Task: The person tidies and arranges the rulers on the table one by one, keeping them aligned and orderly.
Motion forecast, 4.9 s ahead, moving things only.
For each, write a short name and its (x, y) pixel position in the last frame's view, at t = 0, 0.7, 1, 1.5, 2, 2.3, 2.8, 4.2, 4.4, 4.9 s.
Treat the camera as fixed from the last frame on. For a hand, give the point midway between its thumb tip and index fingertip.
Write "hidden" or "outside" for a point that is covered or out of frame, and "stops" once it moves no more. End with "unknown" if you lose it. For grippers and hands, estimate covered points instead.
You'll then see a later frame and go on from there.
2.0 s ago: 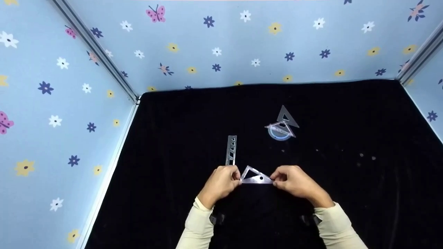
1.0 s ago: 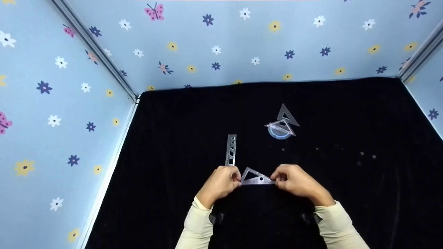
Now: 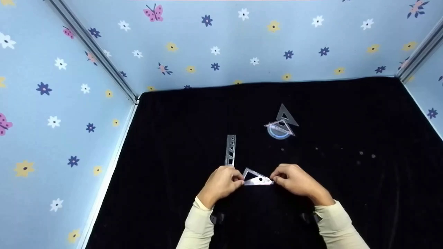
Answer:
shiny narrow set square with round hole: (255, 179) (264, 179) stops
left hand: (239, 178) (240, 166) (242, 161) (251, 155) (255, 151) (256, 149) (259, 142) (275, 121) stops
right hand: (267, 175) (269, 168) (272, 164) (282, 151) (287, 140) (291, 134) (291, 128) stops

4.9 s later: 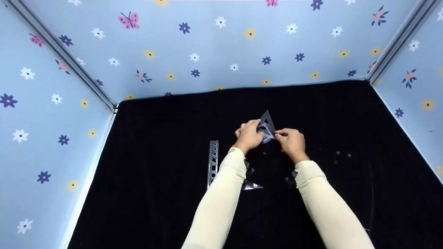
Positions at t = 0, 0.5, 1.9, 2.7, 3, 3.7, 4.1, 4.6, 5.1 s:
left hand: (256, 123) (256, 121) (251, 122) (250, 122) (251, 123) (251, 123) (250, 122) (249, 124) (247, 129)

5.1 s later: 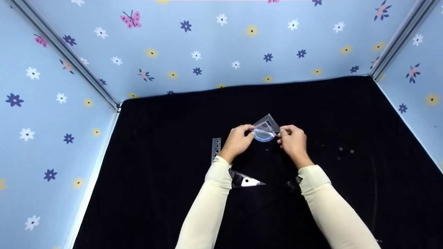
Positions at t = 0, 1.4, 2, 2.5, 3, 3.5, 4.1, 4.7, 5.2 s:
gray isosceles set square: (267, 124) (265, 136) (266, 144) (269, 149) (272, 151) (275, 158) (278, 161) (276, 164) (280, 165)
left hand: (249, 126) (246, 142) (246, 153) (248, 156) (248, 158) (257, 164) (260, 166) (260, 168) (262, 170)
right hand: (275, 126) (276, 137) (277, 145) (280, 150) (284, 152) (289, 154) (292, 156) (288, 157) (292, 159)

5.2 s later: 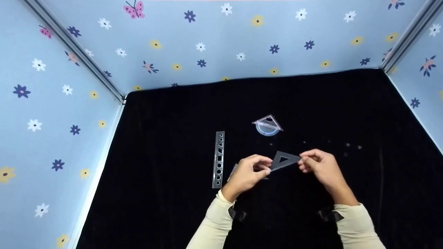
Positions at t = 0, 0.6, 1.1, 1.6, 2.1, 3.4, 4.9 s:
left hand: (265, 164) (266, 166) (263, 165) (263, 166) (265, 170) (264, 172) (263, 174)
right hand: (296, 154) (297, 163) (295, 165) (296, 162) (300, 164) (295, 167) (294, 167)

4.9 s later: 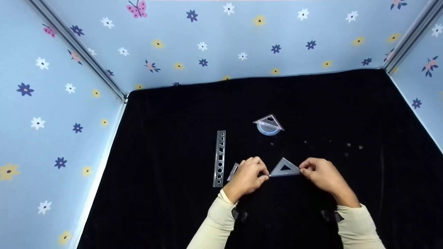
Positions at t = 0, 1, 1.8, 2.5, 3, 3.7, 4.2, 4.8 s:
left hand: (263, 173) (263, 173) (263, 167) (257, 159) (256, 153) (253, 134) (247, 124) (248, 124)
right hand: (294, 167) (294, 165) (296, 160) (287, 141) (281, 129) stops

